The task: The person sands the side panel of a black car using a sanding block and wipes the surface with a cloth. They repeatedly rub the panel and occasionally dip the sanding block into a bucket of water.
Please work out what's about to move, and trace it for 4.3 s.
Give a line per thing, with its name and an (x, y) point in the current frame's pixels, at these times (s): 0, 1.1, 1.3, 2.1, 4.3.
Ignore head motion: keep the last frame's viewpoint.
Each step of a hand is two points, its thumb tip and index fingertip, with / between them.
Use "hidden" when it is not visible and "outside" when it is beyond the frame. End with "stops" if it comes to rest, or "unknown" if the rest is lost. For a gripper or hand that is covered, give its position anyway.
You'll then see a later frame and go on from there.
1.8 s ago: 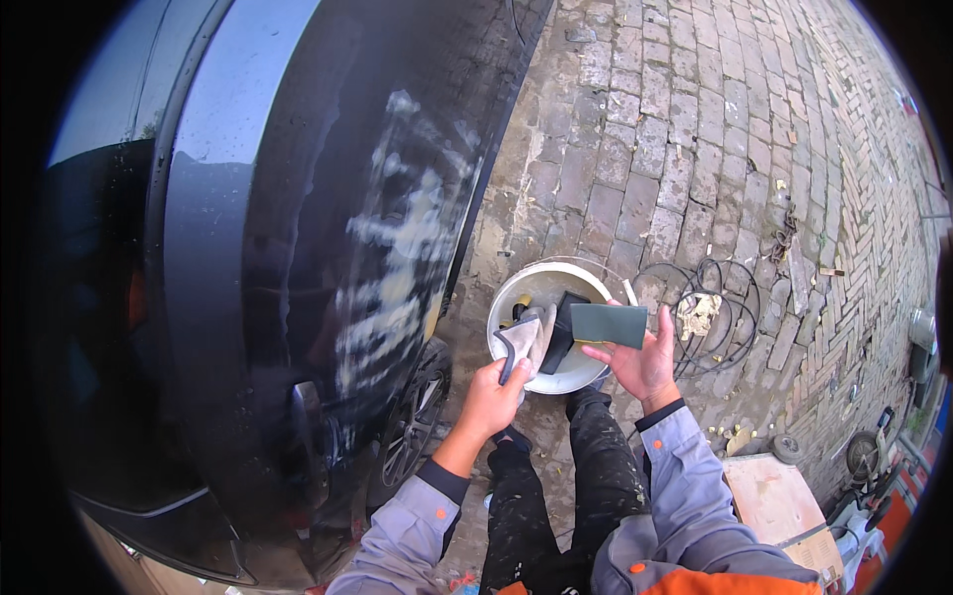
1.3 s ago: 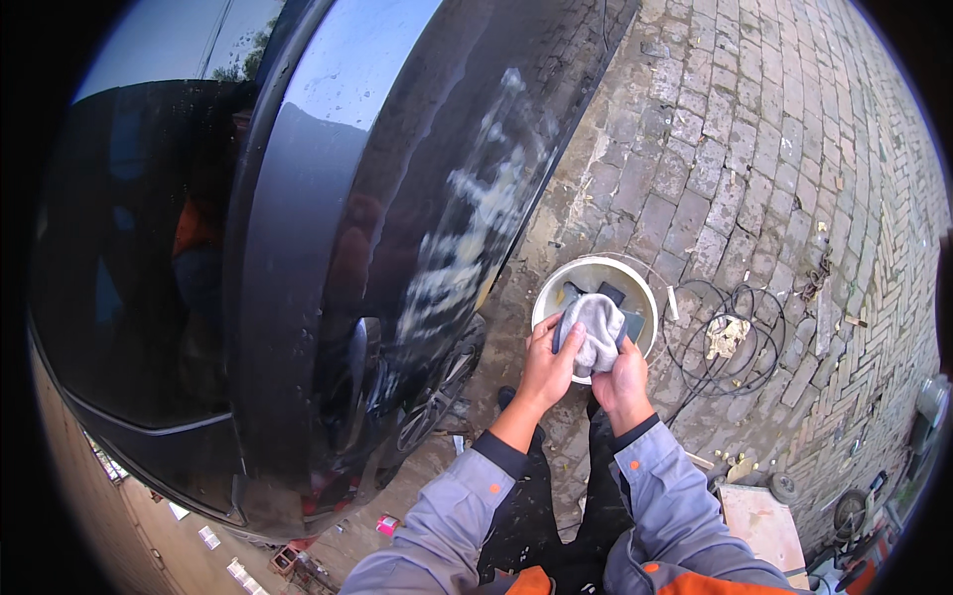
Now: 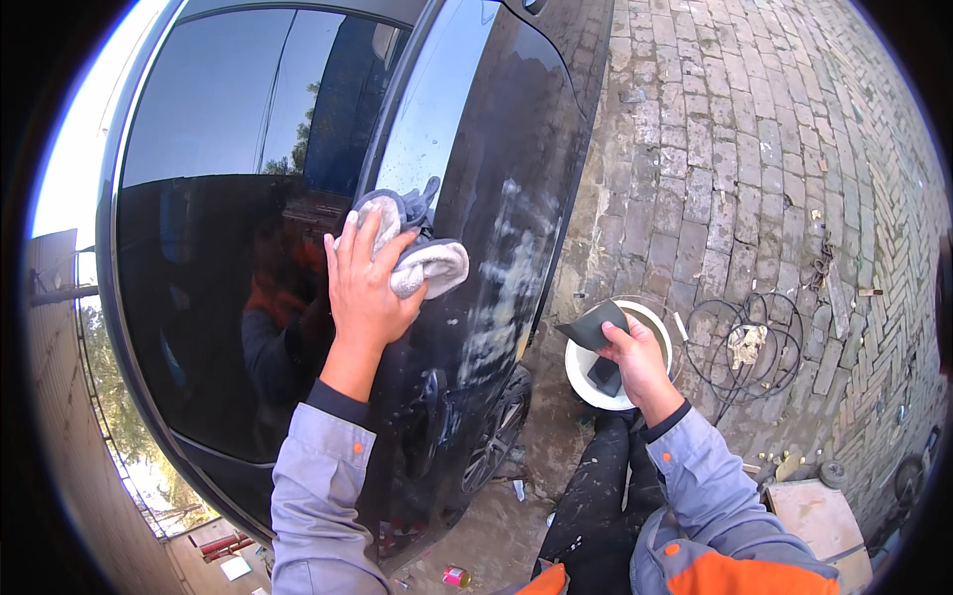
gray cloth with dark trim: (405, 245) (385, 146) (379, 131) (379, 140) (383, 139)
sanding block wrapped in dark green sandpaper: (596, 326) (498, 80) (458, 199) (494, 69) (475, 121)
left hand: (415, 281)/(410, 236) (354, 167)/(374, 142) (346, 155)/(363, 128) (357, 161)/(368, 140) (355, 162)/(370, 135)
right hand: (604, 326)/(594, 319) (455, 98)/(511, 77) (408, 248)/(453, 189) (446, 100)/(493, 67) (410, 156)/(475, 97)

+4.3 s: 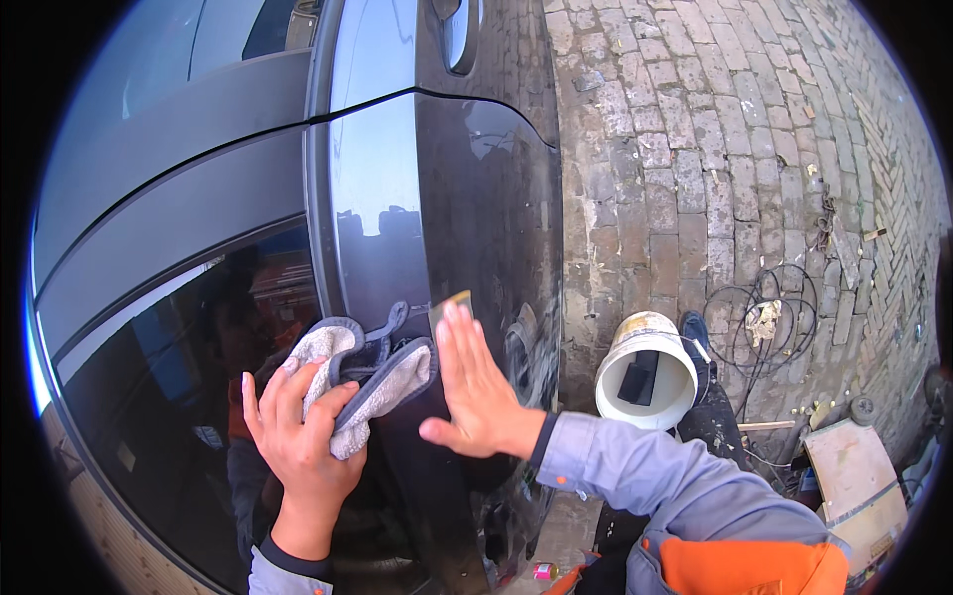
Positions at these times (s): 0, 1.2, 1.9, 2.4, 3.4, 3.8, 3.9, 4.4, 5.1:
sanding block wrapped in dark green sandpaper: (454, 330) (432, 160) (458, 128) (445, 125) (462, 128) (436, 130) (440, 150) (432, 146) (452, 369)
right hand: (403, 415)/(439, 286) (401, 234)/(438, 148) (413, 147)/(452, 102) (401, 130)/(442, 103) (414, 120)/(466, 102) (386, 160)/(439, 105) (389, 220)/(440, 137) (400, 244)/(433, 145) (438, 459)/(441, 364)

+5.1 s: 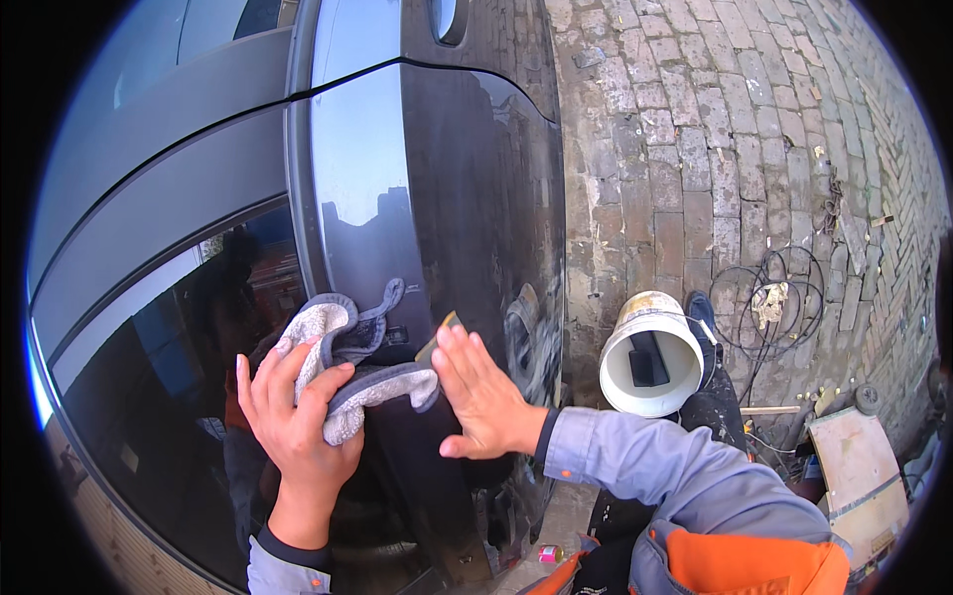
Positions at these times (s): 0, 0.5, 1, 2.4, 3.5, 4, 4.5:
gray cloth with dark trim: (345, 363) (312, 332) (305, 325) (320, 322) (329, 323) stops
sanding block wrapped in dark green sandpaper: (448, 351) (446, 240) (445, 228) (444, 375) (416, 215) (410, 176) (404, 104)
left hand: (341, 395)/(339, 372) (302, 374)/(299, 344) (312, 353)/(304, 332) (321, 362)/(315, 338) (328, 368)/(322, 342) (331, 369)/(325, 346) (336, 363)/(333, 346)
right hand: (435, 446)/(436, 346) (394, 282)/(461, 212) (412, 259)/(458, 199) (439, 394)/(438, 333) (416, 237)/(411, 174) (414, 187)/(406, 128) (412, 128)/(414, 79)

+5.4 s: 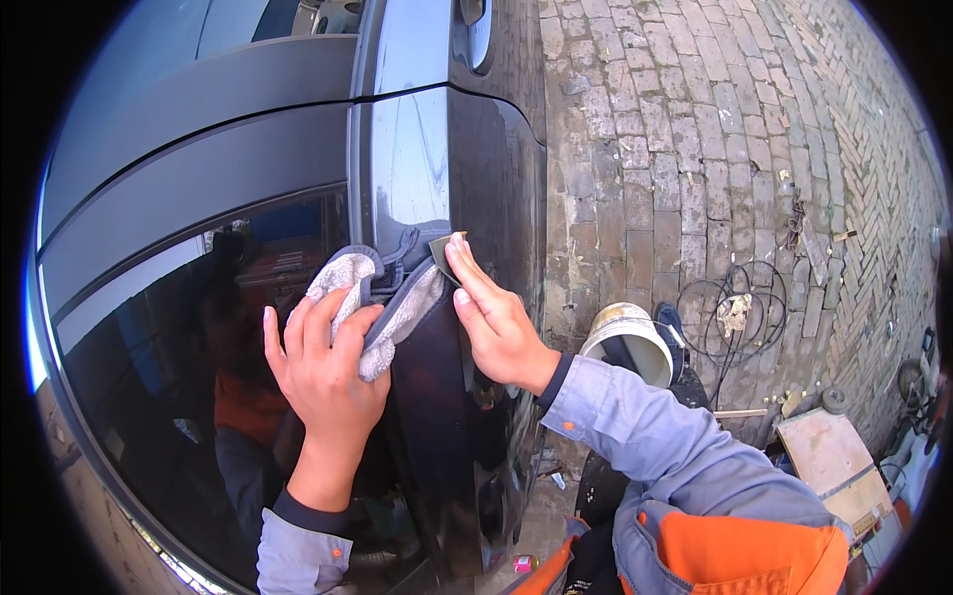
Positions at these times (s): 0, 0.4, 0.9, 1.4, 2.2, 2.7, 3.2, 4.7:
gray cloth with dark trim: (375, 297) (379, 299) (367, 297) (369, 296) (369, 300) (361, 297) (336, 289) (357, 293)
sanding block wrapped in dark green sandpaper: (451, 259) (466, 395) (458, 203) (450, 226) (471, 396) (467, 378) (451, 219) (447, 181)
left hand: (367, 338)/(366, 313) (368, 329)/(368, 304) (356, 327)/(355, 297) (354, 330)/(351, 300) (353, 336)/(352, 303) (342, 336)/(337, 302) (322, 333)/(317, 302) (351, 337)/(351, 312)
right hand: (461, 297)/(452, 246) (473, 432)/(463, 389) (420, 285)/(456, 192) (414, 327)/(452, 234) (442, 467)/(464, 377) (432, 451)/(461, 358) (399, 295)/(450, 201) (397, 216)/(445, 143)

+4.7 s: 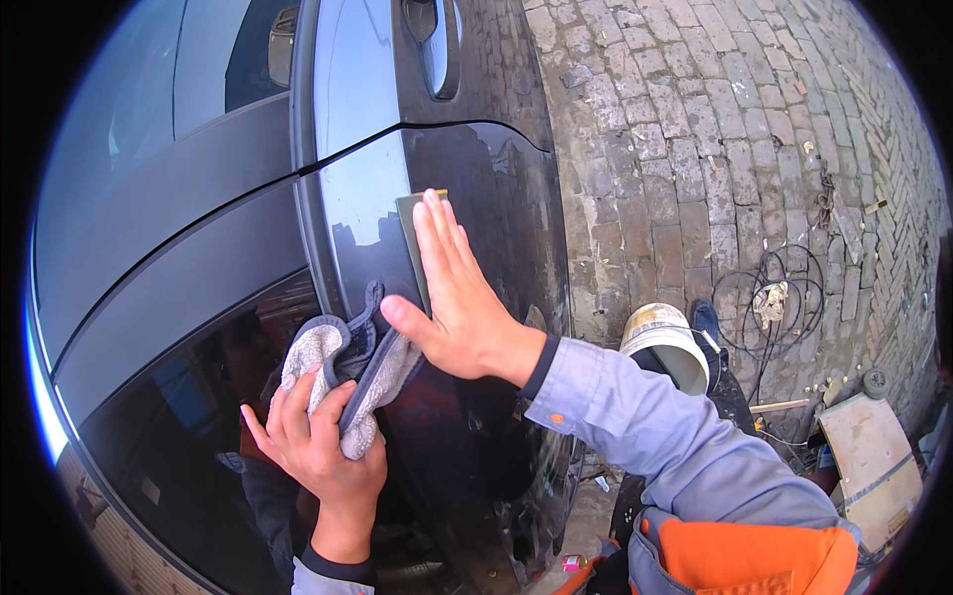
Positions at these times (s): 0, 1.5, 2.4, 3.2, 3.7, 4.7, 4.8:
gray cloth with dark trim: (350, 369) (358, 368) (359, 365) (360, 365) (355, 364) (362, 350) (363, 351)
sanding block wrapped in dark green sandpaper: (424, 235) (417, 177) (412, 158) (419, 192) (433, 258) (493, 495) (492, 492)
left hand: (352, 412)/(345, 392) (353, 412)/(347, 389) (355, 408)/(347, 386) (357, 404)/(352, 385) (357, 402)/(349, 379) (347, 376)/(340, 351) (348, 378)/(341, 353)
right hand: (373, 288)/(419, 187) (368, 203)/(422, 135) (366, 199)/(421, 124) (373, 232)/(425, 153) (393, 318)/(436, 220) (478, 547)/(489, 487) (477, 546)/(488, 484)

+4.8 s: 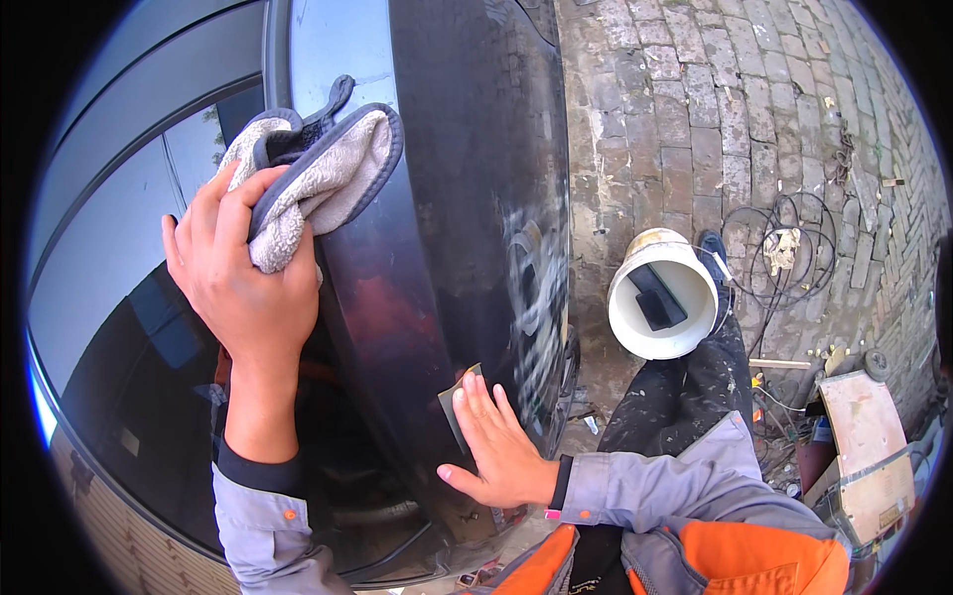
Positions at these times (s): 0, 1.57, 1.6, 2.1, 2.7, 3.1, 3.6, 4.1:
sanding block wrapped in dark green sandpaper: (466, 403) hidden hidden (445, 245) (475, 396) (439, 281) (418, 105) outside
left hand: (286, 213)/(277, 169) (304, 236)/(292, 201) (304, 235)/(291, 200) (299, 211)/(289, 172) (291, 200)/(284, 158) (294, 217)/(283, 169) (303, 236)/(291, 195) (303, 234)/(290, 192)

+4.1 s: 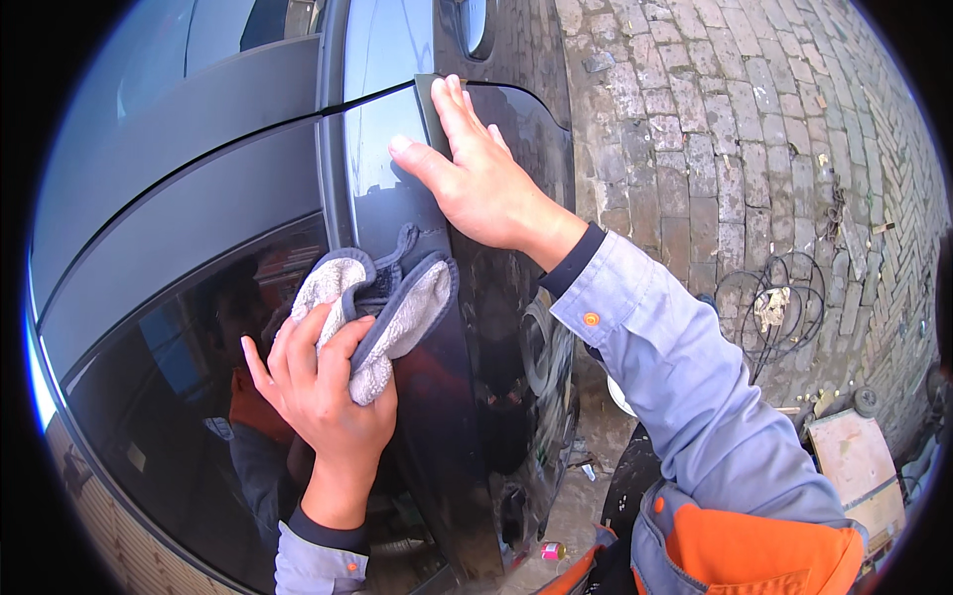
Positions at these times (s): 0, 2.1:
sanding block wrapped in dark green sandpaper: (438, 115) (454, 327)
left hand: (368, 353)/(361, 326) (352, 328)/(348, 293)
right hand: (394, 158)/(448, 90) (445, 423)/(458, 336)

